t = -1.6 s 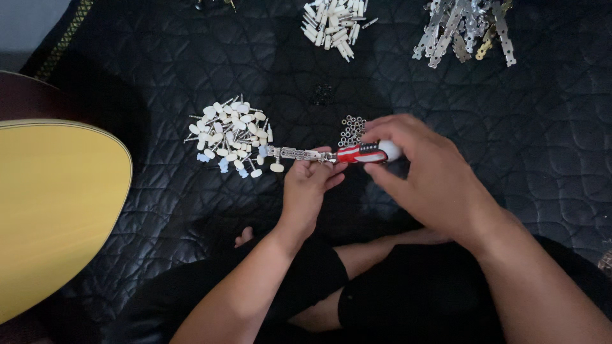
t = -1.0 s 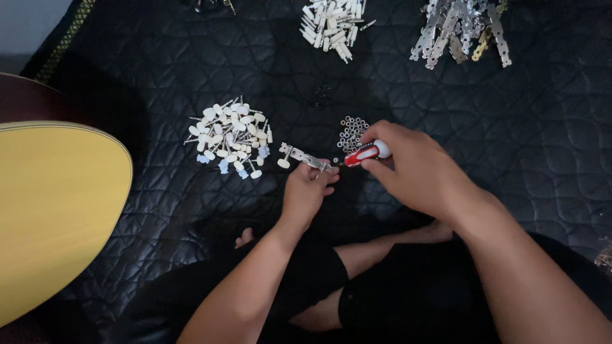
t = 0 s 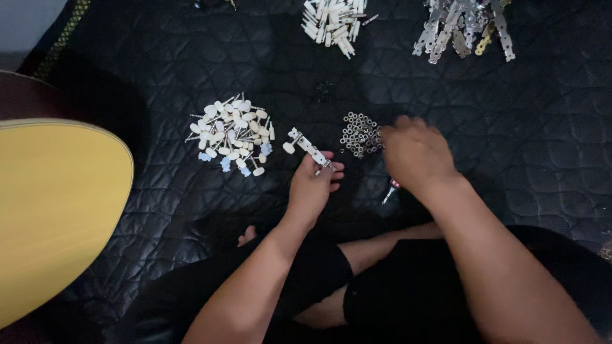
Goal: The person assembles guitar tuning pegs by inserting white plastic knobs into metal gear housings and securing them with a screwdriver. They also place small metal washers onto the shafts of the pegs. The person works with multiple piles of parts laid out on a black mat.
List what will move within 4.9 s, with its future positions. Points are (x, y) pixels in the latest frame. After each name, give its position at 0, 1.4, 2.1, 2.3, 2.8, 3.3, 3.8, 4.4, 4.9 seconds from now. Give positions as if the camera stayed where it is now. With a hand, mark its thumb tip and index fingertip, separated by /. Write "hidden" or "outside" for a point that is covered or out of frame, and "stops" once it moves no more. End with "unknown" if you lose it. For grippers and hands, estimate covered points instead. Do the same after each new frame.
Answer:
metal tuner plate with white knob: (312, 150) (316, 147) (317, 146) (315, 146) (312, 146) (318, 144) (311, 143) (330, 150) (331, 153)
tuning peg with white knob: hidden hidden hidden hidden hidden hidden (339, 142) (353, 135) (368, 130)
left hand: (331, 169)/(332, 156) (335, 170)/(339, 157) (335, 170)/(341, 157) (333, 169)/(338, 156) (331, 167)/(335, 155) (339, 164)/(341, 152) (334, 159)/(332, 145) (346, 161)/(354, 166) (347, 166)/(353, 168)
right hand: (387, 147)/(392, 144) (375, 145)/(378, 138) (378, 173)/(377, 186) (373, 171)/(378, 182) (349, 131)/(346, 121) (342, 153)/(333, 147) (344, 140)/(340, 133) (358, 135)/(352, 135) (370, 132)/(366, 125)

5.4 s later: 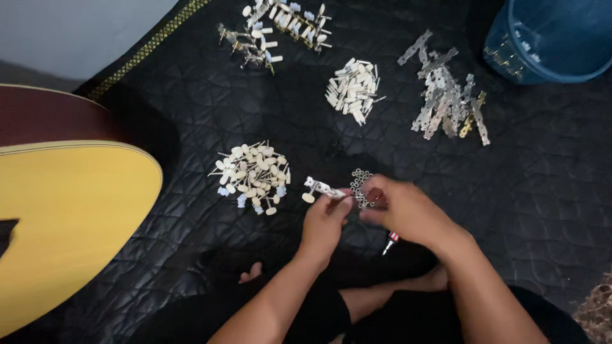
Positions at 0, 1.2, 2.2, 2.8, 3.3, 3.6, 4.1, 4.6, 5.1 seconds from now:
stars-and-stripes screwdriver: (394, 236) (394, 236) (394, 236) (394, 236) (394, 236) (394, 236) (394, 236) (401, 251) (360, 240)
metal tuner plate with white knob: (328, 190) (316, 193) (328, 192) (330, 195) (328, 188) (331, 186) (338, 182) (331, 182) (317, 186)
tuning peg with white knob: hidden hidden hidden (358, 190) (388, 154) (375, 161) (375, 114) stops
left hand: (351, 200)/(351, 193) (331, 196)/(333, 190) (327, 196)/(338, 189) (325, 196)/(337, 196) (327, 192)/(338, 200) (331, 189)/(335, 191) (334, 187)/(334, 180) (333, 190)/(328, 176) (314, 194)/(317, 174)
right hand: (361, 215)/(362, 196) (380, 200)/(372, 197) (362, 204)/(355, 196) (364, 198)/(354, 184) (391, 157)/(391, 145) (377, 163)/(382, 152) (404, 206)/(403, 201) (416, 233)/(407, 223) (380, 235)/(376, 209)

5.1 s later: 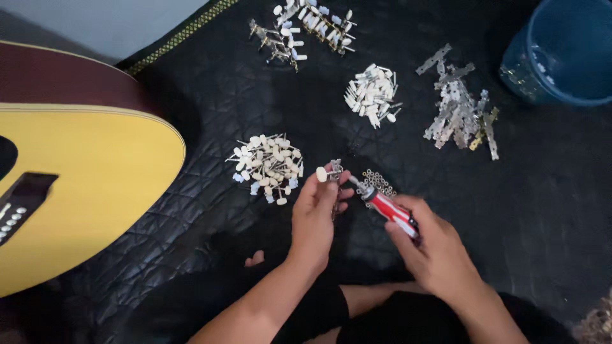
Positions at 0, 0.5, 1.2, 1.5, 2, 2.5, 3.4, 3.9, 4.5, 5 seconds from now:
stars-and-stripes screwdriver: (388, 208) (389, 203) (396, 216) (395, 216) (407, 222) (412, 219) (413, 218) (395, 219) (363, 248) (374, 265)
metal tuner plate with white knob: (335, 177) (341, 171) (347, 176) (349, 176) (347, 185) (351, 184) (343, 177) (329, 174) (338, 176) (369, 202)
left hand: (331, 184)/(335, 166) (341, 183)/(341, 165) (351, 188)/(349, 159) (352, 188)/(338, 155) (346, 187)/(349, 179) (352, 189)/(356, 179) (340, 181)/(346, 171) (329, 176)/(331, 172) (336, 182)/(340, 174) (362, 209)/(366, 184)
right hand: (391, 227)/(390, 203) (381, 229)/(385, 201) (396, 232)/(403, 202) (393, 234)/(397, 206) (401, 241)/(406, 212) (419, 228)/(410, 206) (411, 238)/(415, 211) (390, 238)/(388, 215) (365, 244)/(366, 241) (370, 204)/(372, 195)

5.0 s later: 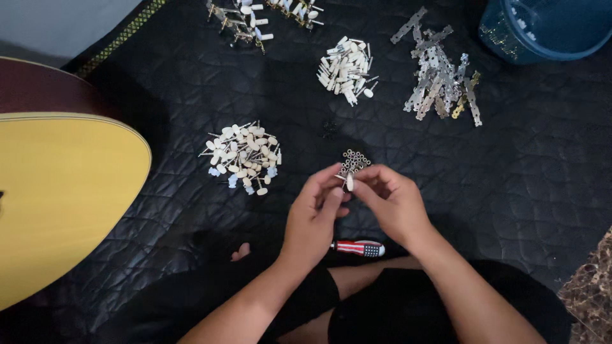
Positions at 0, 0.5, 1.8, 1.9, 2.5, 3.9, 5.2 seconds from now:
metal tuner plate with white knob: (346, 183) (344, 191) (354, 192) (356, 184) (356, 190) (352, 194) (312, 168)
left hand: (338, 192)/(340, 166) (333, 181)/(342, 169) (338, 181)/(349, 172) (337, 183)/(346, 176) (340, 192)/(344, 186) (344, 184)/(349, 195) (309, 168)/(317, 163)
right hand: (348, 185)/(349, 176) (354, 182)/(350, 177) (356, 187)/(356, 177) (358, 186)/(357, 175) (359, 194)/(358, 184) (356, 201)/(355, 195) (358, 252)/(355, 242)

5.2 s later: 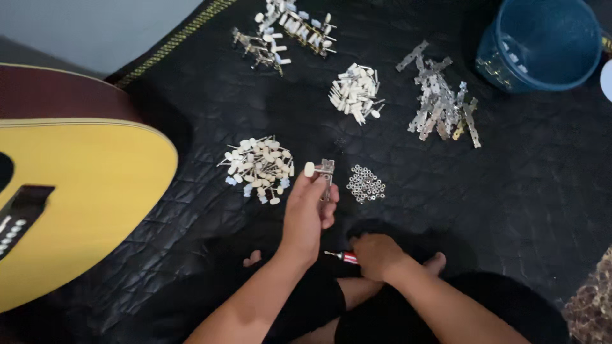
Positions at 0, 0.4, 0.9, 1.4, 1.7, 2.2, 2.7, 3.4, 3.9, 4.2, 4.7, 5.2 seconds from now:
stars-and-stripes screwdriver: (351, 257) (359, 216) (391, 204) (390, 196) (389, 204) (357, 236) (381, 202) (348, 232) (363, 256) stops
metal tuner plate with white knob: (326, 179) (317, 171) (333, 174) (354, 185) (347, 187) (343, 203) (316, 191) (323, 212) (324, 205) (353, 192) (358, 195) (357, 196)
left hand: (324, 179)/(331, 174) (318, 176)/(325, 171) (333, 183)/(336, 164) (349, 201)/(351, 168) (346, 196)/(342, 179) (333, 195)/(343, 195) (308, 174)/(325, 178) (331, 200)/(330, 184) (311, 183)/(322, 185) (321, 178)/(353, 178) (351, 204)/(347, 193) (346, 201)/(351, 203)
right hand: (363, 264)/(361, 255) (359, 237)/(363, 226) (388, 221)/(376, 202) (364, 203)/(367, 197) (362, 202)/(363, 194) (348, 222)/(344, 211) (369, 209)/(365, 190) (347, 238)/(354, 234) (343, 217)/(331, 214) (364, 201)/(355, 197) (377, 203)/(370, 208) (375, 205)/(364, 214)

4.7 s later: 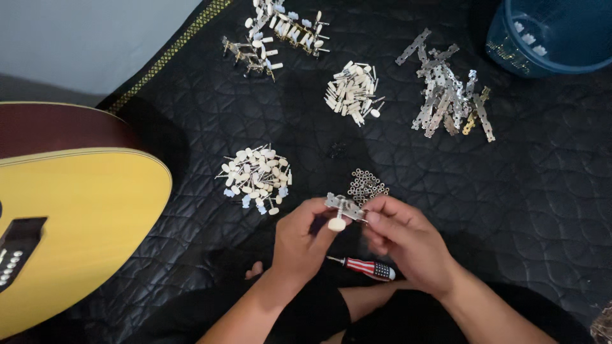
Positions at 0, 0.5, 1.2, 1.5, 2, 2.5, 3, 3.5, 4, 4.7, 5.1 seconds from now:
left hand: (341, 219)/(338, 206) (334, 217)/(341, 218) (337, 210)/(333, 227) (337, 218)/(351, 222) (339, 216)/(338, 213) (333, 224)/(339, 227) (334, 220)/(333, 221) (333, 217)/(344, 219) (332, 225)/(345, 216) (341, 217)/(342, 190) (333, 212)/(349, 204)
right hand: (370, 216)/(363, 222) (367, 219)/(357, 227) (365, 221)/(350, 204) (366, 227)/(356, 211) (365, 221)/(354, 205) (355, 229)/(347, 211) (351, 234)/(344, 214) (357, 222)/(344, 204) (362, 226)/(351, 208) (371, 221)/(365, 200) (342, 249)/(340, 216)

